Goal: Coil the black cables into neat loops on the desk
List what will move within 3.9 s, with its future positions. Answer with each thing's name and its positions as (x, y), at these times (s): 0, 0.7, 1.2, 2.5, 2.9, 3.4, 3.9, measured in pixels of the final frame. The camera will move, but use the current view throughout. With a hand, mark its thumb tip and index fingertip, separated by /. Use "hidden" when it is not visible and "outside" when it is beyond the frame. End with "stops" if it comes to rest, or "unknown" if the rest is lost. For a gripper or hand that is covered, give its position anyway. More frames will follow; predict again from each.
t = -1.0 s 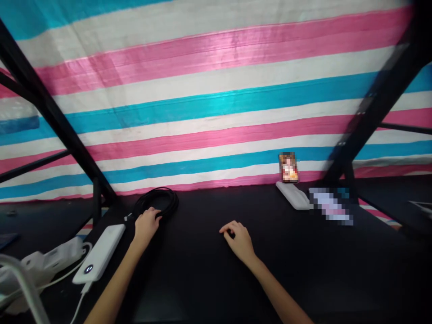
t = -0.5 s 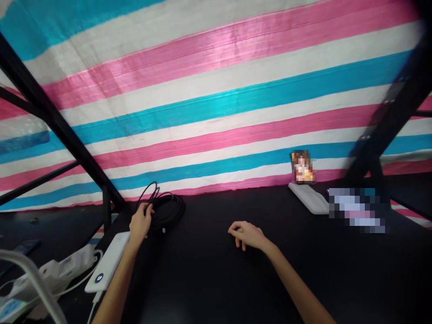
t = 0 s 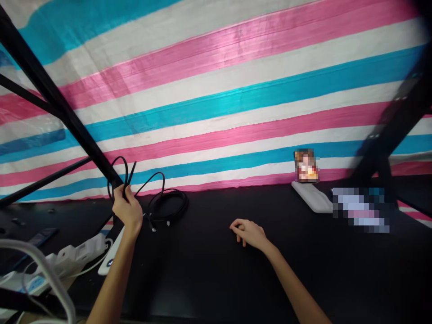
black cable: (128, 182) (222, 223) (224, 233) (223, 219) (223, 217) (224, 224) (220, 219)
left hand: (128, 188)/(128, 184) (229, 241)/(230, 237) (214, 217)/(207, 207) (193, 206)/(198, 205) (195, 207)/(195, 201) (200, 208)/(206, 213) (195, 208)/(199, 203)
right hand: (233, 226)/(232, 231) (249, 205)/(232, 211) (239, 213)/(236, 207) (288, 203)/(280, 202) (273, 201)/(267, 201) (249, 207)/(240, 208) (244, 210)/(237, 218)

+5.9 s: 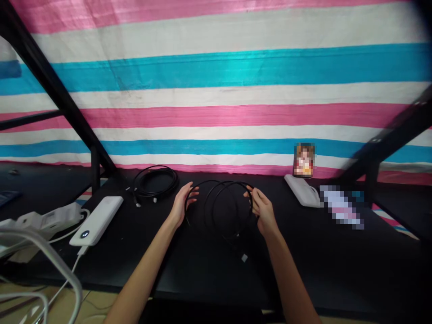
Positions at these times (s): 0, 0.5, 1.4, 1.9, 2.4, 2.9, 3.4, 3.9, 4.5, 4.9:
black cable: (221, 207) (226, 216) (228, 194) (225, 204) (214, 199) (212, 195) (212, 199) (216, 191) (215, 203) (214, 206)
left hand: (191, 186)/(195, 183) (219, 211)/(214, 187) (207, 195)/(212, 200) (200, 191)/(208, 203) (188, 186)/(188, 202) (194, 192)/(184, 208) (188, 187)/(186, 206) (193, 187)/(197, 195) (201, 196)/(195, 200) (200, 200)/(199, 196)
right hand: (252, 189)/(245, 187) (236, 196)/(232, 192) (250, 195)/(251, 206) (241, 192)/(243, 186) (227, 199)/(233, 215) (205, 214)/(199, 211) (206, 218)/(196, 218) (223, 203)/(214, 202) (234, 196)/(230, 192) (234, 197)/(230, 192)

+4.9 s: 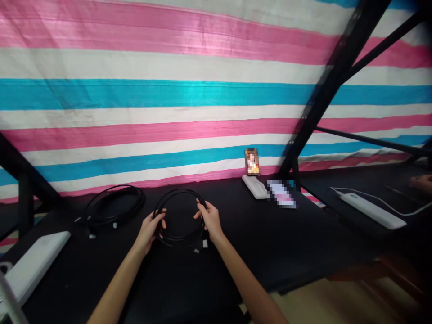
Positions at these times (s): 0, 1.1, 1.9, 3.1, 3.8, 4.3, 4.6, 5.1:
black cable: (181, 217) (178, 215) (182, 236) (185, 231) (187, 228) (173, 216) (179, 200) (176, 212)
left hand: (166, 214)/(166, 211) (168, 213)/(165, 214) (166, 211)/(167, 210) (165, 218)/(164, 215) (168, 215)/(168, 217) (153, 208)/(153, 212) (157, 204)/(165, 209) (148, 203)/(150, 211)
right hand: (198, 204)/(196, 200) (195, 204)/(193, 201) (190, 205)/(190, 209) (263, 221)/(258, 214) unknown

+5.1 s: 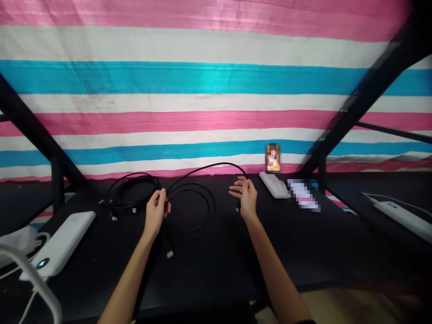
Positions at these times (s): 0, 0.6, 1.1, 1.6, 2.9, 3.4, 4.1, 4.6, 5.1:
black cable: (193, 203) (194, 206) (194, 193) (202, 186) (198, 199) (198, 202) (203, 193) (205, 189) (203, 209)
left hand: (167, 192)/(168, 200) (177, 202)/(176, 199) (149, 192)/(154, 194) (124, 196)/(136, 196) (177, 195)/(173, 190) (179, 194)/(180, 201) (176, 191)/(183, 206) (185, 188)/(191, 198) (191, 195)/(191, 204)
right hand: (245, 178)/(238, 179) (258, 179)/(252, 178) (273, 180)/(266, 179) (291, 179)/(284, 175) (215, 191)/(214, 187) (212, 197)/(224, 179) (224, 181)/(223, 186) (216, 189)/(221, 203) (215, 189)/(211, 187)

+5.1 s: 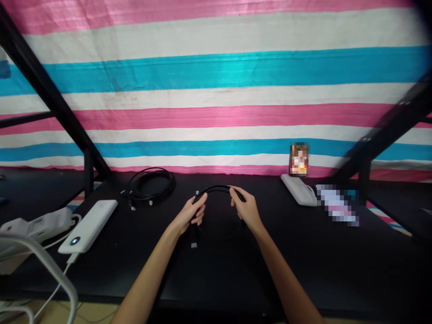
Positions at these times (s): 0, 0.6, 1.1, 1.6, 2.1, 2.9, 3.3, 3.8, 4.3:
black cable: (219, 209) (216, 212) (212, 202) (220, 197) (219, 184) (222, 188) stops
black cable: (151, 184) (151, 184) (151, 184) (151, 184) (151, 184) (150, 183) (137, 161) (205, 229) (215, 213)
left hand: (206, 193)/(206, 203) (209, 196)/(200, 198) (195, 190)/(187, 199) (205, 191)/(202, 207) (224, 190)/(227, 196) (167, 183)/(165, 183) (141, 166)/(139, 162) (227, 235)/(229, 213) (194, 193)/(198, 204)
right hand: (232, 189)/(227, 187) (229, 190)/(228, 198) (230, 189)/(224, 193) (238, 189)/(237, 188) (227, 199)/(222, 194) (235, 196)/(229, 190) (226, 195)/(220, 193) (220, 200)/(215, 191) (235, 188)/(230, 184)

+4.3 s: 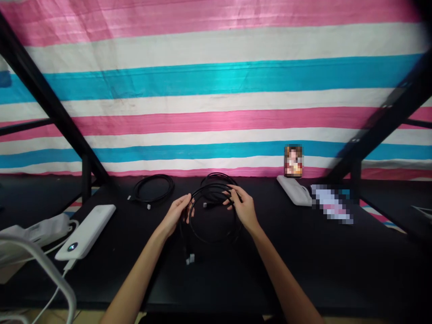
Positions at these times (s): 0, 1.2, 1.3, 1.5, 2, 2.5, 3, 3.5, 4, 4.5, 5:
black cable: (212, 214) (211, 200) (211, 200) (201, 203) (199, 208) (196, 209) (183, 209) (204, 205) (193, 212) (202, 208) (192, 217)
left hand: (191, 195)/(195, 206) (143, 191)/(147, 189) (143, 192)/(145, 189) (152, 194)/(153, 192) (139, 187)/(141, 208) (147, 193)/(153, 194) (149, 198)/(154, 197) (153, 195)/(158, 196) (159, 193)/(165, 195) (141, 190)/(146, 195) (101, 196)/(119, 190)
right hand: (232, 190)/(227, 186) (290, 179)/(280, 181) (279, 180)/(272, 180) (242, 192)/(235, 191) (239, 190)/(234, 191) (236, 192)/(232, 184) (213, 221)/(205, 211) (268, 184)/(256, 176) (226, 197)/(219, 193) (251, 188)/(248, 181) (242, 190)/(239, 186)

